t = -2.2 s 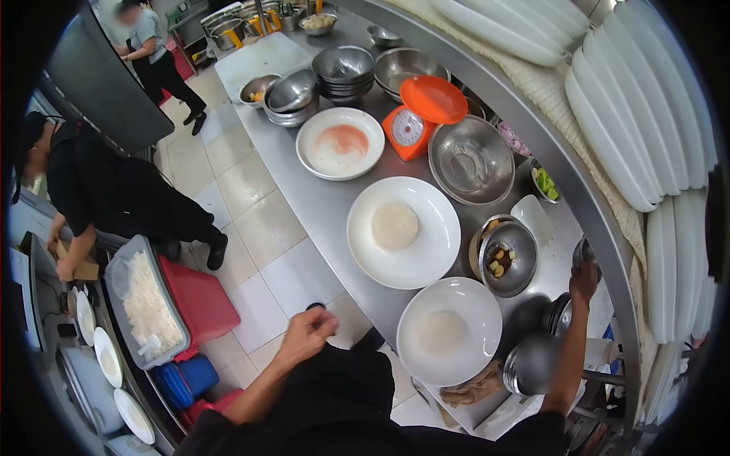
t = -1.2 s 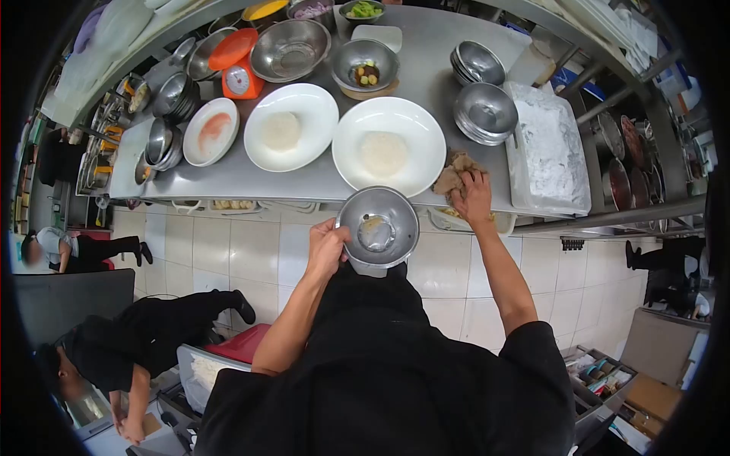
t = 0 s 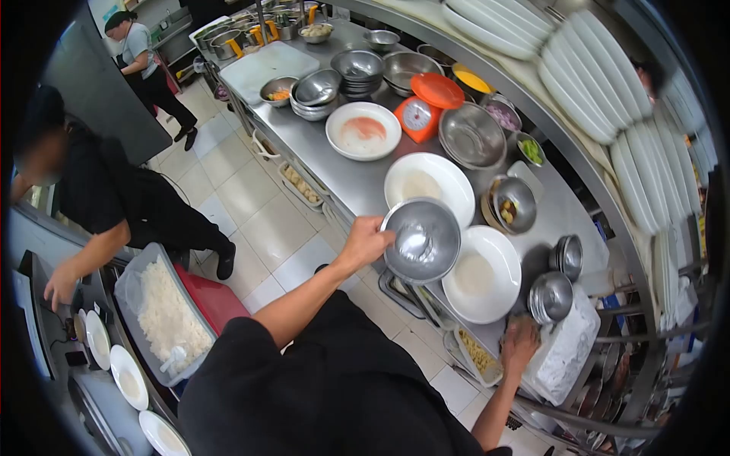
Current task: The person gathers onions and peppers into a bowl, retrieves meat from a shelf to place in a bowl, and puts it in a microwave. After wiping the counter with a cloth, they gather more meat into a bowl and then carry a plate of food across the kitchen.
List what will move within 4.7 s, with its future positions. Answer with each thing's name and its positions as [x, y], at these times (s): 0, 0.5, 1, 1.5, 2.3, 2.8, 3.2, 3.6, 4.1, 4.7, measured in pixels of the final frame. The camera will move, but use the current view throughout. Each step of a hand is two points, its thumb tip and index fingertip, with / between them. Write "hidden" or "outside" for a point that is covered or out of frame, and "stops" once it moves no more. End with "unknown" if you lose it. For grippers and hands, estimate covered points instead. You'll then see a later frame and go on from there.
steel mixing bowl: [422, 239] [397, 223] [426, 217] [458, 232] [471, 270] [564, 298] [555, 297] stops
small steel bowl of shredded carrots: [278, 91] [278, 91] [271, 101] [330, 183] [365, 164] stops
left hand: [390, 231]/[391, 234] [284, 115]/[285, 126] [262, 109]/[266, 112] [309, 182]/[311, 188] [334, 164]/[334, 177] [382, 242]/[375, 240] [392, 254]/[385, 247] [390, 264]/[383, 258] [390, 264]/[383, 259] [451, 298]/[454, 313]
right hand: [509, 325]/[526, 312] [402, 225]/[402, 218] [430, 221]/[429, 215] [467, 242]/[465, 235] [486, 293]/[484, 286] [575, 324]/[569, 328] [521, 333]/[529, 339] stops

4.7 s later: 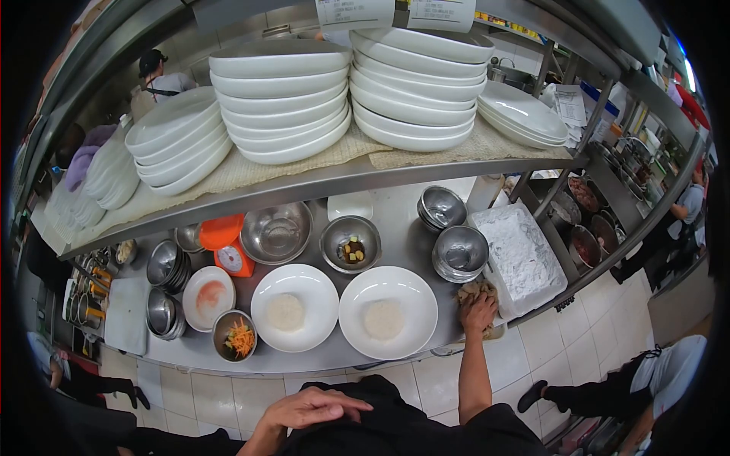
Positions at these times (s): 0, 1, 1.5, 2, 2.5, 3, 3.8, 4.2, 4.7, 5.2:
steel mixing bowl: [462, 250] [462, 250] [458, 254] [242, 308] [124, 378] [97, 366] [86, 298] [71, 291] [70, 291] [76, 282]
left hand: [342, 408]/[365, 403] [299, 394]/[354, 400] [236, 354]/[254, 358] [105, 368]/[113, 369] [119, 385]/[128, 392] [99, 380]/[99, 378] [65, 295]/[69, 300] [67, 296]/[69, 296] [66, 296]/[68, 297] [71, 286]/[75, 287]
right hand: [472, 294]/[482, 294] [471, 301]/[482, 293] [456, 270]/[466, 264] [236, 330]/[239, 326] [130, 387]/[125, 384] [128, 334]/[126, 318] [84, 295]/[86, 293] [81, 279]/[84, 276] [94, 272]/[96, 265] [96, 271]/[97, 270]

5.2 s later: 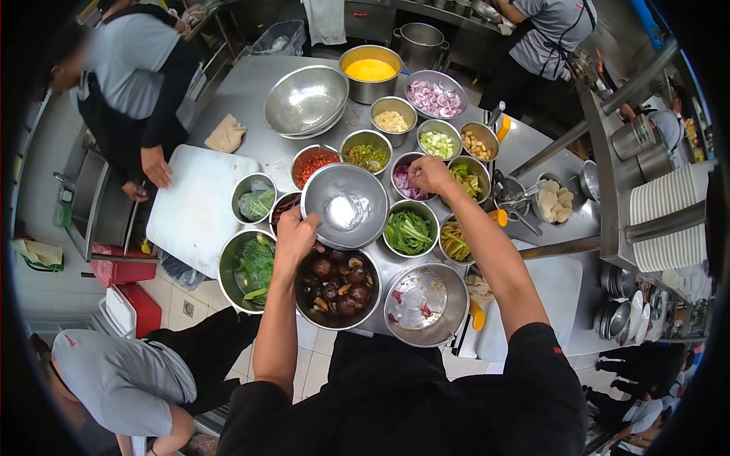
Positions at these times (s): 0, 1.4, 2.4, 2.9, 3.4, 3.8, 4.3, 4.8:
steel mixing bowl: [344, 206] [389, 192] [391, 188] [376, 186] [376, 187] [359, 207] [265, 245] [242, 272]
handful of red onion chunks: [415, 173] [388, 196] [394, 192] [378, 189] [379, 190] [365, 211] [267, 242] [243, 266]
handful of green pepper pieces: hidden [463, 181] [384, 204] [369, 202] [370, 203] [356, 225] [266, 260] [246, 284]
handful of golden garlic cloves: hidden hidden [470, 141] [474, 143] [460, 132] [348, 214] [255, 265] [239, 292]
left hand: [315, 216]/[321, 215] [363, 196]/[366, 198] [365, 198]/[370, 193] [351, 197]/[356, 194] [351, 199]/[357, 193] [335, 220]/[339, 212] [251, 268]/[252, 255] [238, 298]/[238, 289]
right hand: [413, 184]/[412, 178] [463, 185]/[457, 176] [465, 140]/[465, 138] [470, 144]/[475, 142] [460, 121]/[457, 117] [352, 195]/[335, 189] [362, 148]/[354, 133] [330, 190]/[320, 180]

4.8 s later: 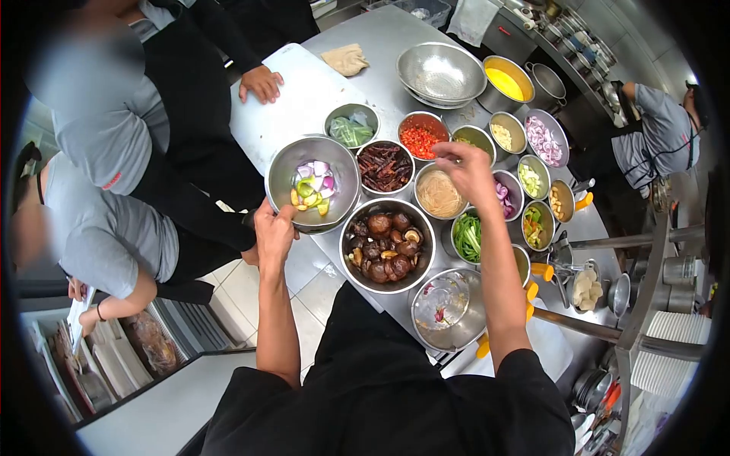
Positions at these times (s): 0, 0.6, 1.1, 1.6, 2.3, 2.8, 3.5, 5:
steel mixing bowl: [313, 182] [324, 200] [332, 232] [404, 324] [386, 430] [415, 451] [397, 442] hidden
handful of red onion chunks: [317, 178] [329, 198] [337, 230] [410, 323] [384, 431] [415, 450] [392, 441] hidden
handful of green pepper pieces: [309, 196] [323, 217] [332, 250] [400, 333] [384, 434] [414, 454] [393, 446] hidden
handful of golden garlic cloves: [297, 199] [309, 220] [317, 253] [392, 340] [393, 437] outside [392, 450] hidden
pinch of dried red chilies: hidden [380, 164] [405, 150] [412, 342] [395, 432] [431, 452] [408, 446] hidden
left hand: [293, 204]/[297, 196] [305, 225]/[308, 215] [311, 258]/[314, 246] [384, 346]/[388, 336] [374, 444]/[373, 436] outside [396, 452]/[395, 454] unknown
right hand: [441, 159]/[437, 146] [391, 171]/[377, 162] [399, 159]/[398, 150] [431, 342]/[419, 328] [388, 420]/[384, 414] [416, 437]/[416, 429] [341, 417]/[336, 405] unknown

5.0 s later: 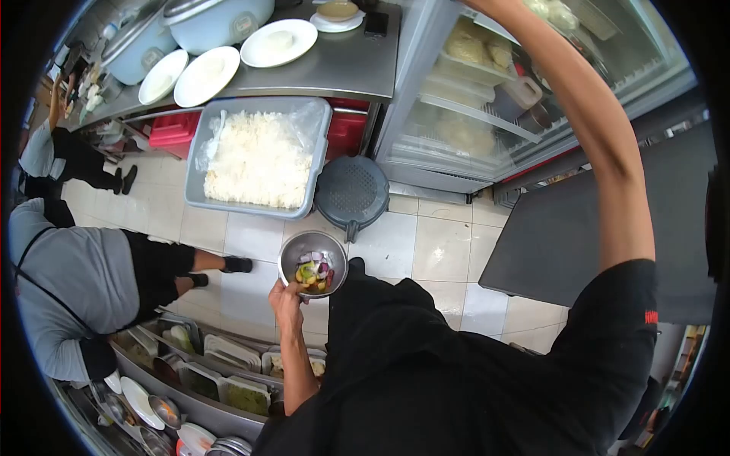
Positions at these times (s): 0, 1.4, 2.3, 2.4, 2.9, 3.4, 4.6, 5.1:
steel mixing bowl: hidden [433, 171] [440, 206] [445, 205] [459, 182] [456, 188] hidden [505, 103]
glass refrigerator door: hidden [609, 202] [604, 153] stops
handful of red onion chunks: hidden [435, 174] [443, 208] [448, 207] [461, 183] [459, 189] hidden [508, 106]
handful of green pepper pieces: hidden [426, 173] [438, 207] [443, 206] [456, 183] [452, 189] hidden [501, 109]
handful of golden garlic cloves: hidden [420, 175] [435, 207] [440, 206] [454, 186] [449, 192] hidden [502, 117]
pinch of dried red chilies: hidden [429, 188] [444, 217] [449, 217] [462, 195] hidden hidden [516, 121]

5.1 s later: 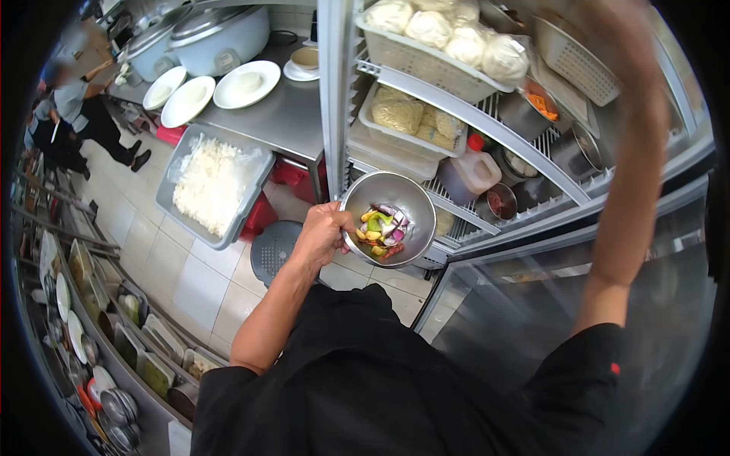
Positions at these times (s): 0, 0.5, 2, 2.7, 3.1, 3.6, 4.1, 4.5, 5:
steel mixing bowl: [388, 219] [357, 223] [332, 224] [161, 309] [138, 378] outside outside stops
glass refrigerator door: [547, 308] [547, 308] [547, 308] [479, 319] hidden hidden hidden hidden hidden
handful of red onion chunks: [392, 223] [363, 229] [341, 230] [167, 306] [140, 375] [169, 450] stops
handful of green pepper pieces: [375, 227] [346, 227] [326, 232] [164, 315] [143, 382] outside outside stops
handful of golden garlic cloves: [370, 239] [341, 245] [321, 249] [164, 329] [146, 391] hidden hidden hidden hidden
pinch of dried red chilies: [394, 249] [361, 250] [338, 248] [168, 321] [142, 382] hidden hidden hidden hidden
handful of pale yellow chunks: hidden [343, 213] [321, 221] [159, 312] [142, 384] outside outside stops
left hand: [351, 221]/[347, 219] [319, 228]/[320, 224] [299, 237]/[300, 229] [155, 333]/[151, 330] [144, 399]/[142, 397] outside outside outside outside
right hand: outside [344, 179]/[346, 184] [421, 170]/[419, 162] [328, 323]/[329, 326] [247, 308]/[251, 310] [219, 301]/[223, 303] [155, 280]/[158, 280] [147, 299]/[149, 299] [171, 284]/[174, 283]

